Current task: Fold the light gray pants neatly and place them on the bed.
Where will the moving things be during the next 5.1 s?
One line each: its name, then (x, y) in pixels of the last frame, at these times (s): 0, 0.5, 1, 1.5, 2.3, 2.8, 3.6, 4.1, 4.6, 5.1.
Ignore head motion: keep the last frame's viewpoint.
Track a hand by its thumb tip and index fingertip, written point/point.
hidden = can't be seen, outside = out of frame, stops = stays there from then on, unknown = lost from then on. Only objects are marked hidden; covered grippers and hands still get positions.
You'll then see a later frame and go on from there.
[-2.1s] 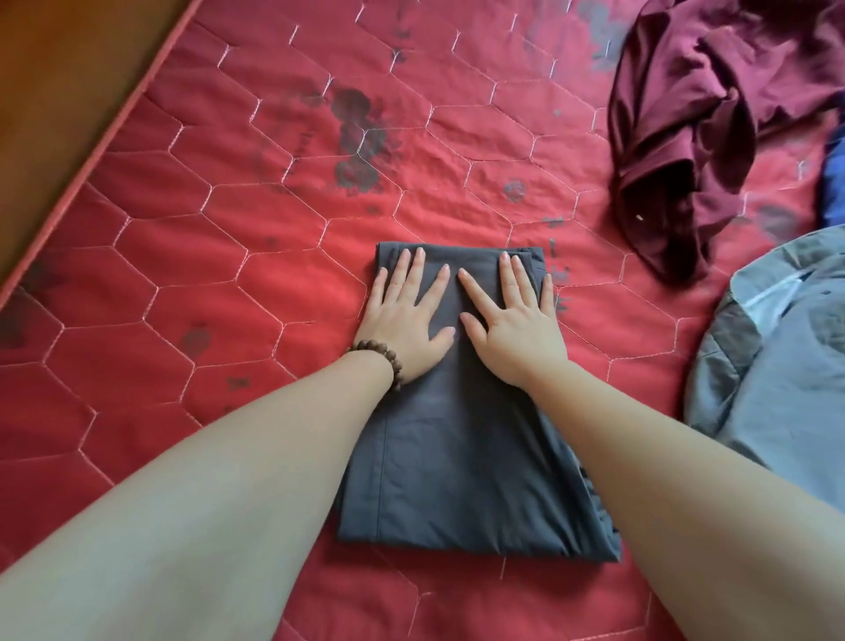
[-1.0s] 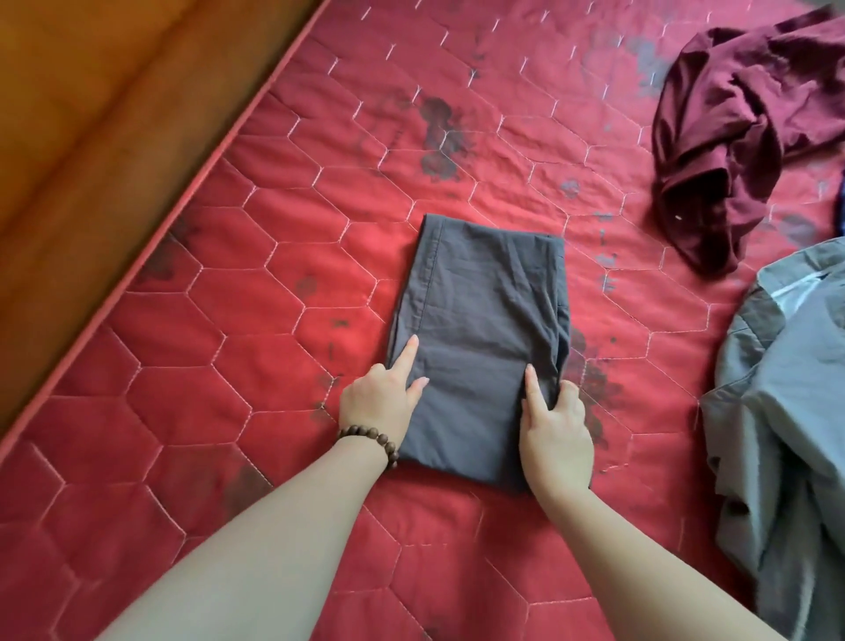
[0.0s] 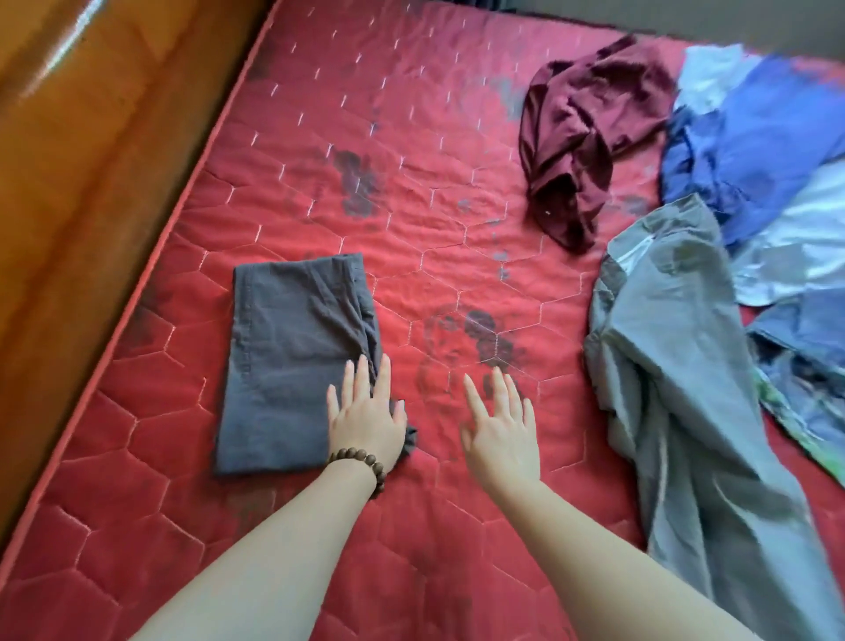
light gray pants: (700, 423) (700, 423) (701, 401) (730, 491) (697, 417) (735, 430) hidden hidden hidden hidden
left hand: (398, 395)/(381, 349) (623, 403)/(607, 349) (636, 381)/(649, 361) (714, 517)/(695, 469) (636, 360)/(616, 346) (611, 380)/(595, 368) unknown
right hand: (466, 416)/(469, 370) (682, 427)/(716, 382) (682, 424)/(668, 389) (715, 537)/(713, 491) (639, 334)/(623, 299) (703, 342)/(720, 325) unknown

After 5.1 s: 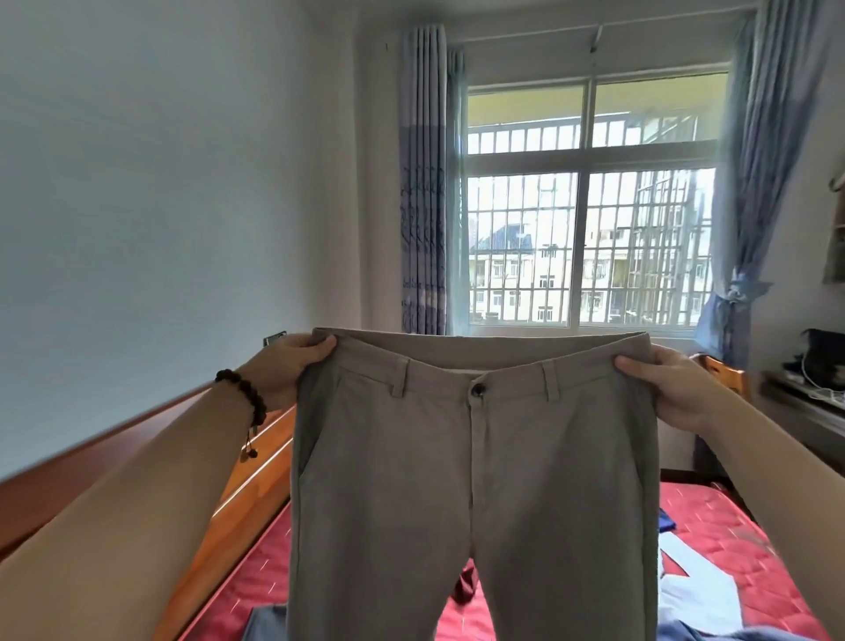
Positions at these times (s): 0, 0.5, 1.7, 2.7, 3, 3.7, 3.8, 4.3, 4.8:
light gray pants: (473, 515) (489, 520) (424, 497) outside outside outside outside outside outside
left hand: (334, 341)/(349, 348) (407, 360)/(428, 371) (384, 347)/(382, 337) (225, 278)/(255, 329) (293, 451)/(305, 448) (356, 524)/(363, 520) (361, 506)/(368, 503) (388, 511)/(388, 516) (397, 551)/(397, 558)
right hand: (612, 363)/(601, 356) (518, 369)/(517, 371) (441, 304)/(466, 284) (477, 362)/(478, 346) (496, 523)/(494, 493) (471, 550)/(467, 542) (462, 526)/(458, 524) (455, 519)/(462, 525) (454, 562)/(466, 572)

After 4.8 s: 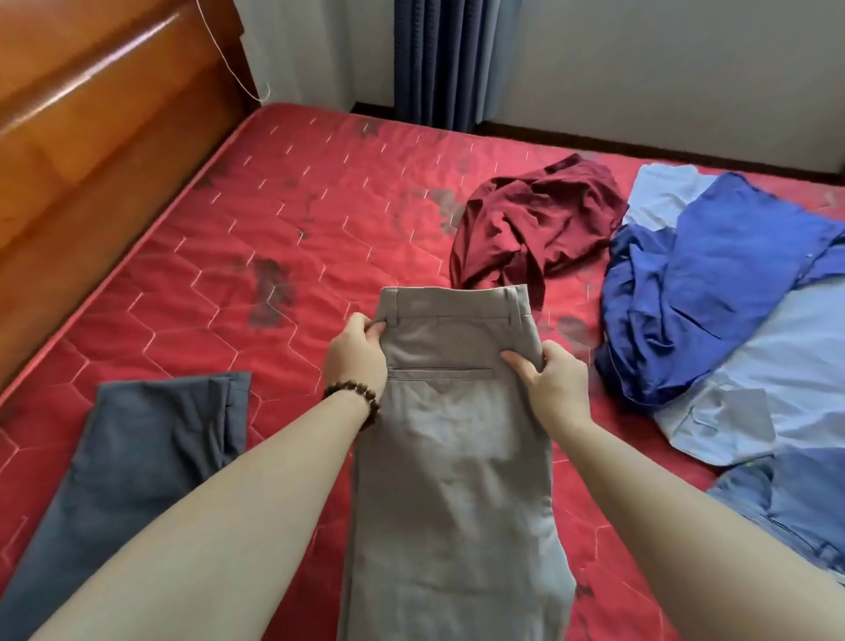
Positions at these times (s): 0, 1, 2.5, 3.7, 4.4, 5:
light gray pants: (456, 515) (438, 520) stops
left hand: (375, 320)/(376, 334) (399, 382)/(379, 351) outside outside outside outside
right hand: (506, 351)/(533, 372) (461, 386)/(479, 359) outside outside outside outside

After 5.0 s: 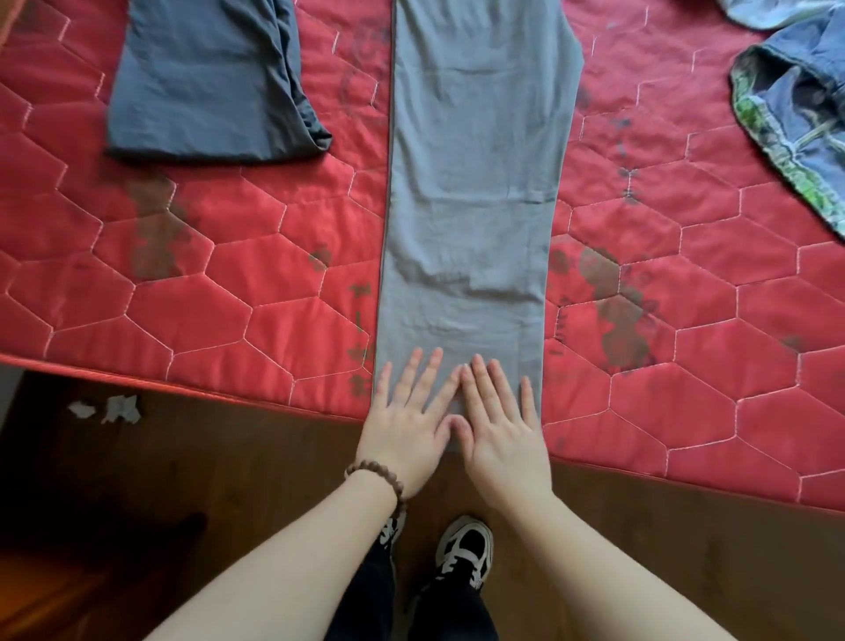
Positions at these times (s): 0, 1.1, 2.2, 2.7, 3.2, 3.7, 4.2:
light gray pants: (469, 198) (464, 225) (473, 139) (475, 116) (477, 63) stops
left hand: (452, 416)/(453, 369) (354, 430)/(370, 409) (404, 164)/(395, 166) (420, 135)/(408, 143) (457, 115)/(462, 86) (461, 217)/(453, 170) (389, 218)/(402, 195)
right hand: (457, 415)/(469, 367) (566, 465)/(556, 434) (519, 178)/(530, 194) (520, 166)/(525, 170) (484, 125)/(481, 93) (471, 213)/(488, 178) (528, 242)/(514, 208)

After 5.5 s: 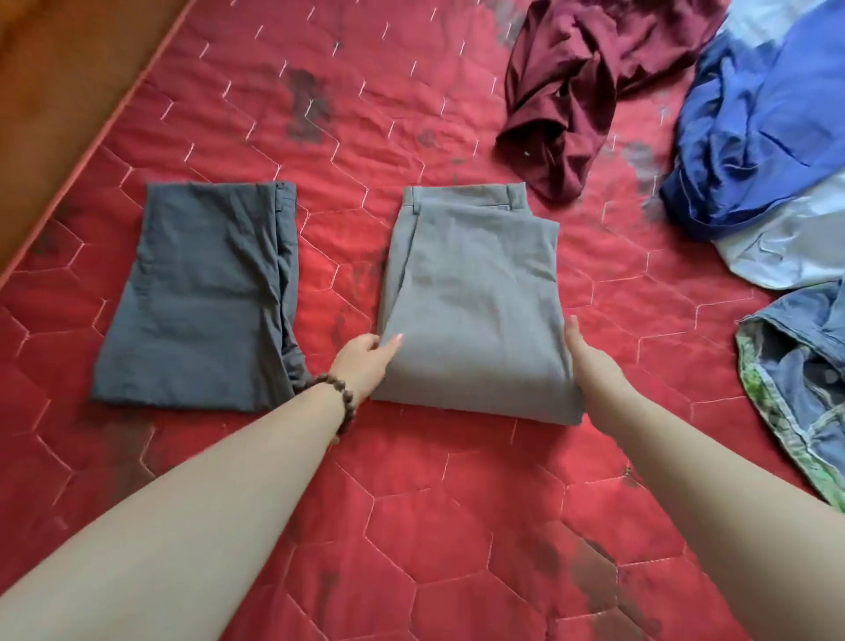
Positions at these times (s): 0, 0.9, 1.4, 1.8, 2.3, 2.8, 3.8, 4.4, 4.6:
dark gray pants: (205, 297) (205, 297) (205, 297) (205, 297) (205, 297) (205, 297) (205, 297) (212, 304) (226, 268)
light gray pants: (475, 307) (460, 300) (463, 298) (413, 292) (419, 282) stops
left hand: (401, 332)/(394, 360) (395, 291)/(384, 304) (403, 282)/(379, 286) (353, 279)/(329, 295) (415, 333)/(407, 289) (416, 245)/(410, 209) (226, 326)/(188, 287) (151, 300)/(143, 286) (166, 254)/(154, 217)
right hand: (560, 316)/(550, 350) (527, 305)/(534, 311) (515, 301)/(550, 305) (473, 290)/(486, 296) (424, 332)/(431, 291) (420, 239)/(416, 202) (304, 325)/(311, 283) (275, 320)/(259, 268) (285, 289)/(254, 227)

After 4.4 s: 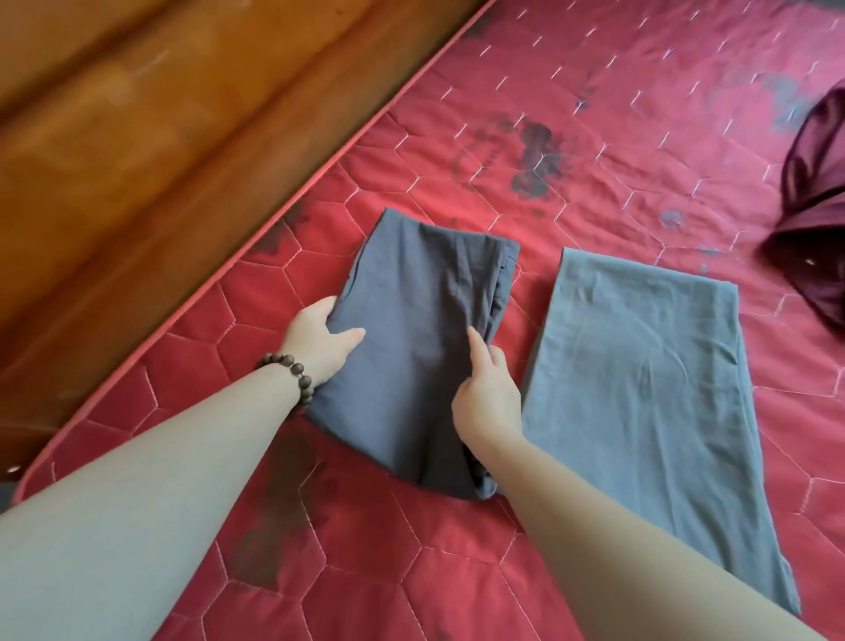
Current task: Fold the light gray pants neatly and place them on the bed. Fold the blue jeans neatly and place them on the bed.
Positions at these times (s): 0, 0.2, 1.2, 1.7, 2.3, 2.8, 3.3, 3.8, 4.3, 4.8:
dark gray pants: (412, 346) (460, 322) (629, 411) (541, 396) (541, 377) (526, 390) stops
left hand: (361, 328)/(355, 311) (415, 296)/(414, 255) (575, 409)/(520, 403) (475, 391)/(427, 373) (547, 463)/(535, 396) (681, 583)/(638, 493) outside outside outside outside
right hand: (475, 385)/(472, 322) (520, 364)/(509, 287) (713, 435)/(748, 390) (637, 417)/(642, 371) (572, 434)/(570, 387) (744, 598)/(750, 533) outside outside outside outside

